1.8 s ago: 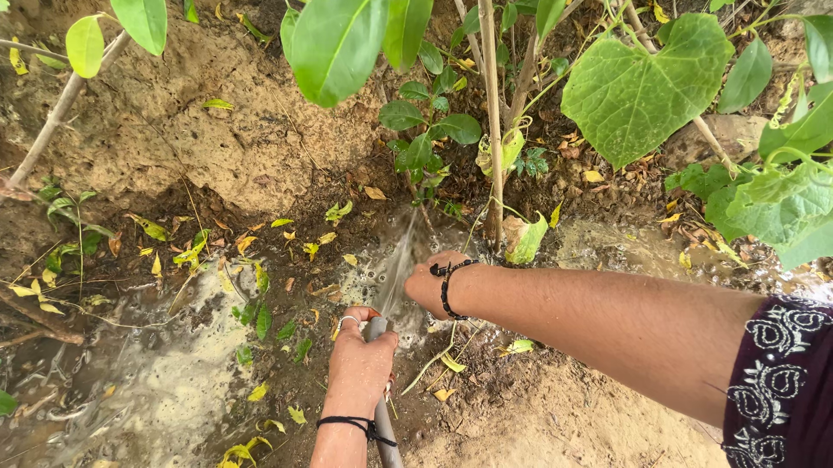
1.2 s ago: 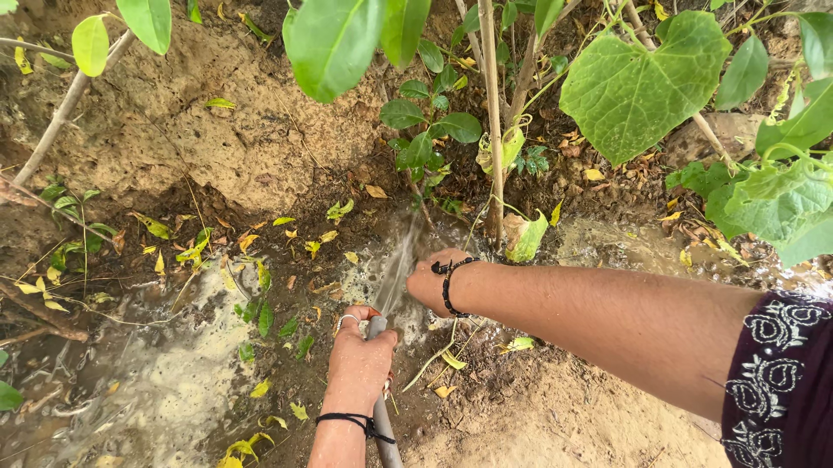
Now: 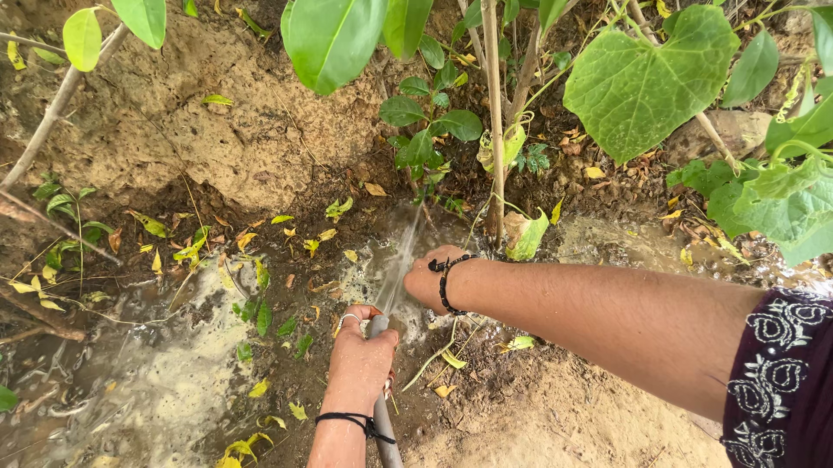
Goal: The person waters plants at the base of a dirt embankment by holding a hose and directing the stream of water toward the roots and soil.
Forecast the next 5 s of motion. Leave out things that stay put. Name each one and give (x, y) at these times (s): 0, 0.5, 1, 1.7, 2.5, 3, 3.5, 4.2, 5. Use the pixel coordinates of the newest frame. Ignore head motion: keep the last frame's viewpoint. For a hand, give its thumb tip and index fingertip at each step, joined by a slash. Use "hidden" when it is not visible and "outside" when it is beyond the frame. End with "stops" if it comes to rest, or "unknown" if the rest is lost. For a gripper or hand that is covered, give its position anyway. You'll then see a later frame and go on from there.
grey garden hose: (383, 413) (382, 413) (381, 415) (381, 416) (382, 419) (376, 419) (375, 421) (399, 423) (396, 421)
left hand: (393, 334)/(380, 318) (392, 336)/(380, 319) (393, 336)/(381, 321) (395, 337)/(381, 321) (395, 339)/(383, 324) (386, 340)/(374, 323) (387, 341)/(373, 326) (426, 358)/(419, 330) (421, 361)/(413, 337)
right hand: (446, 304)/(430, 293) (446, 306)/(428, 290) (446, 305)/(435, 299) (440, 307)/(432, 296) (439, 306)/(430, 296) (438, 307)/(425, 297) (440, 310)/(428, 304) (458, 317)/(451, 303) (458, 305)/(456, 288)

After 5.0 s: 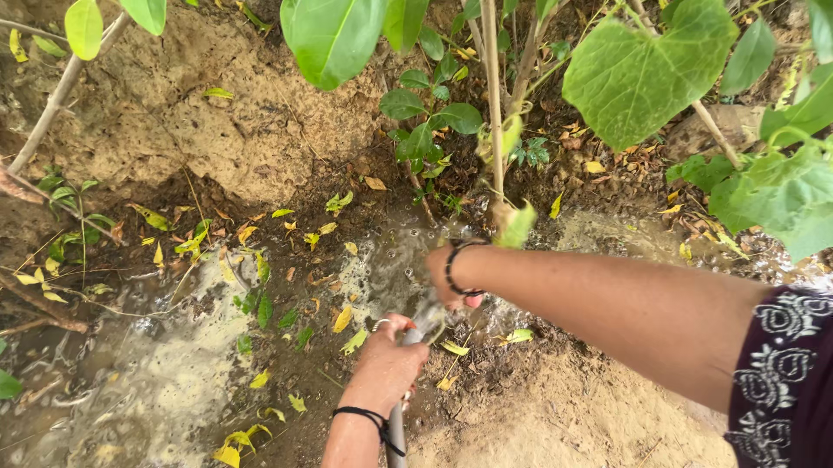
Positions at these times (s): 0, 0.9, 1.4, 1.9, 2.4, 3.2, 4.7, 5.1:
grey garden hose: (396, 416) (377, 418) stops
left hand: (421, 356)/(413, 332) (395, 348)/(387, 330) (395, 347)/(387, 329) (394, 346)/(385, 327) (389, 341)/(379, 323) (390, 337)/(375, 327) (379, 328)/(377, 327) (378, 328)/(376, 328)
right hand: (458, 300)/(456, 283) (370, 231)/(387, 250) (389, 286)/(390, 275) (396, 293)/(397, 296) (389, 292)/(388, 298) (385, 297)/(370, 300) (366, 286)/(356, 282) (378, 284)/(366, 292)

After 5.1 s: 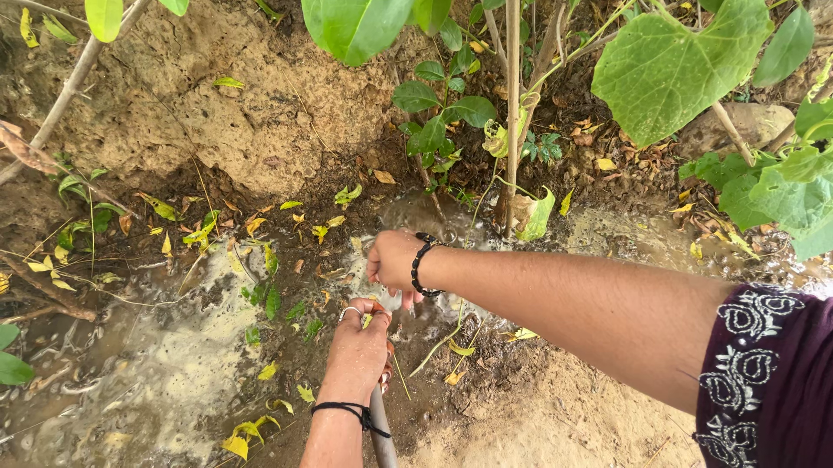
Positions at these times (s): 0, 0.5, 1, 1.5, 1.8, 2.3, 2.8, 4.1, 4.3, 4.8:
right hand: (387, 272)/(374, 280) (401, 281)/(401, 269) (406, 290)/(394, 287) (402, 284)/(398, 286) (410, 286)/(402, 276) (405, 277)/(397, 276) (406, 287)/(402, 282) (421, 288)/(412, 280) (424, 312)/(419, 292) (437, 319)/(426, 306)

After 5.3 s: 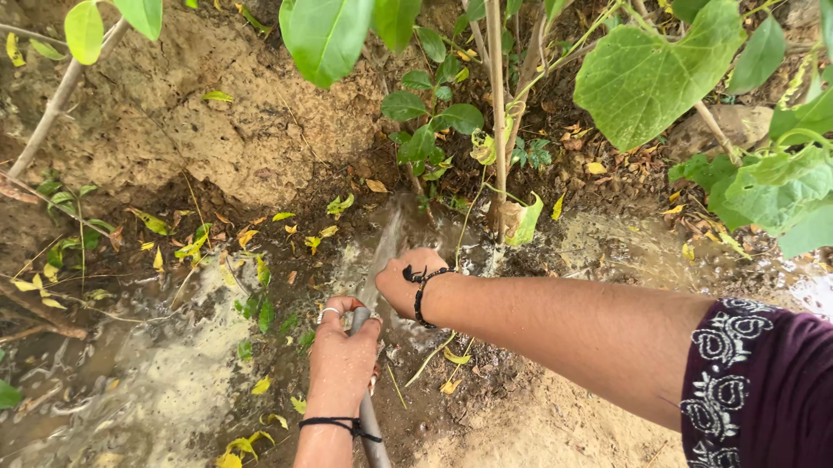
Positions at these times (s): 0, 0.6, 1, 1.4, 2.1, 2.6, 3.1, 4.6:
right hand: (405, 298)/(403, 293) (416, 343)/(426, 335) (405, 320)/(411, 317) (414, 292)/(407, 286) (414, 288)/(410, 288) (425, 310)/(417, 304) (426, 308)/(420, 304) (411, 326)/(413, 323)

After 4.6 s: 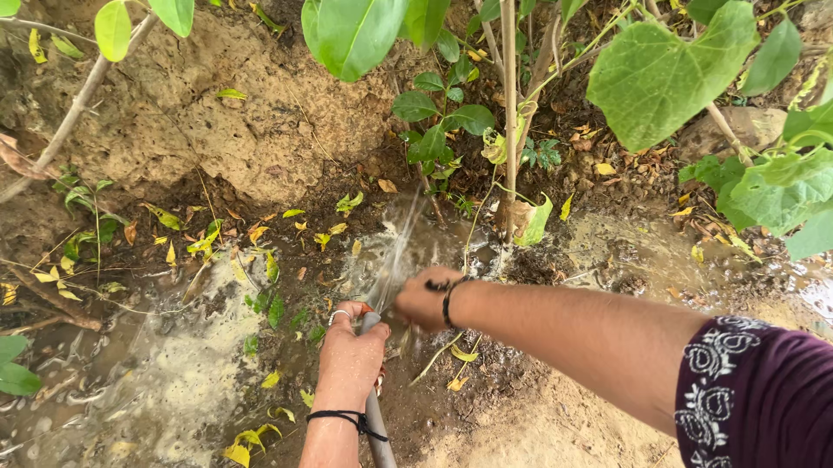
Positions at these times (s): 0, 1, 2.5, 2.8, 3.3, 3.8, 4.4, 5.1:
grey garden hose: (374, 411) (372, 410) (373, 410) (373, 412) (373, 413) (372, 413) (361, 393) (372, 316)
right hand: (419, 323)/(421, 320) (371, 277)/(406, 294) (405, 290)/(395, 289) (403, 285)/(401, 286) (404, 286)/(404, 284) (419, 312)/(383, 266) (404, 272)/(423, 270) (449, 326)/(451, 315)

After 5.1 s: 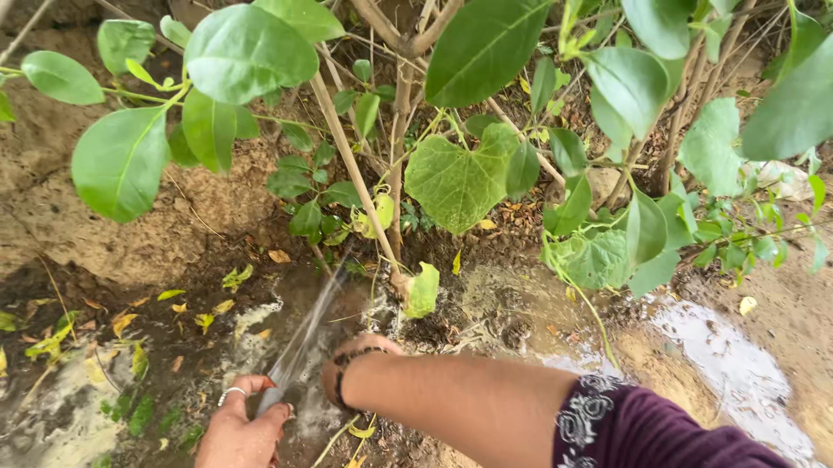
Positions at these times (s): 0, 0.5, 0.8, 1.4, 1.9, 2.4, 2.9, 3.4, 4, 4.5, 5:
grey garden hose: (269, 400) (296, 384) (311, 349) (351, 346) (353, 342) (356, 322) (323, 439) outside outside (315, 459) (313, 453)
left hand: (286, 406)/(273, 390) (312, 387)/(297, 364) (327, 357)/(314, 328) (362, 355)/(345, 337) (369, 345)/(349, 324) (366, 329)/(355, 302) (366, 316)/(354, 299) (373, 340)/(354, 316) (370, 356)/(357, 312) (356, 360)/(344, 334) (338, 381)/(332, 344)
right hand: (353, 399)/(356, 386) (355, 370)/(358, 365) (374, 372)/(374, 364) (390, 366)/(384, 354) (386, 332)/(386, 321) (362, 318)/(367, 317) (366, 281)/(363, 287) (363, 315)/(362, 304) (363, 308)/(371, 304) (360, 313)/(362, 324) (355, 333)/(360, 342)

